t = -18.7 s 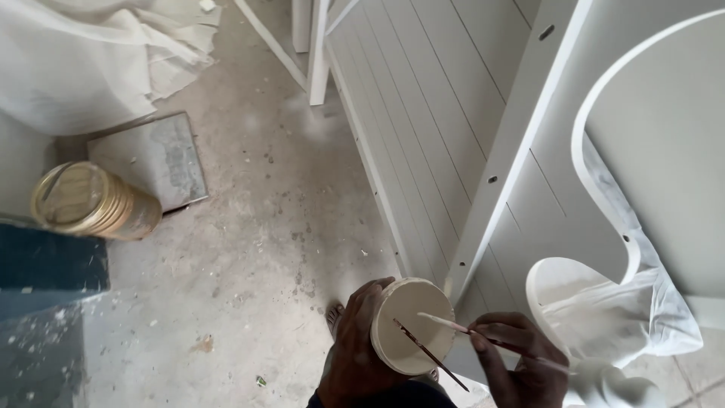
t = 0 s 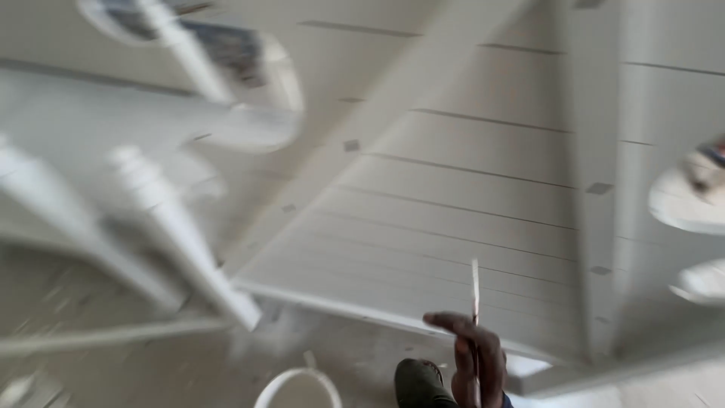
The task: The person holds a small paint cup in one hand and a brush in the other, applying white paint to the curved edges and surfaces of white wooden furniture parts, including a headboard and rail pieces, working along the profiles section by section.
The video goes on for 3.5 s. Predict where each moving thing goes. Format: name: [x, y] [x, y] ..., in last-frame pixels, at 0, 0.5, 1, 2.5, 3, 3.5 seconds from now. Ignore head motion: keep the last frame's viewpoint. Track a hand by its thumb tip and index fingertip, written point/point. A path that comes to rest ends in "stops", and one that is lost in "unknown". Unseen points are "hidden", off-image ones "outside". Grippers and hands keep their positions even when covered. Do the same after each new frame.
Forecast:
thin paintbrush with white tip: [476, 323] outside outside outside outside outside
right hand: [471, 340]/[464, 324] outside outside outside outside outside

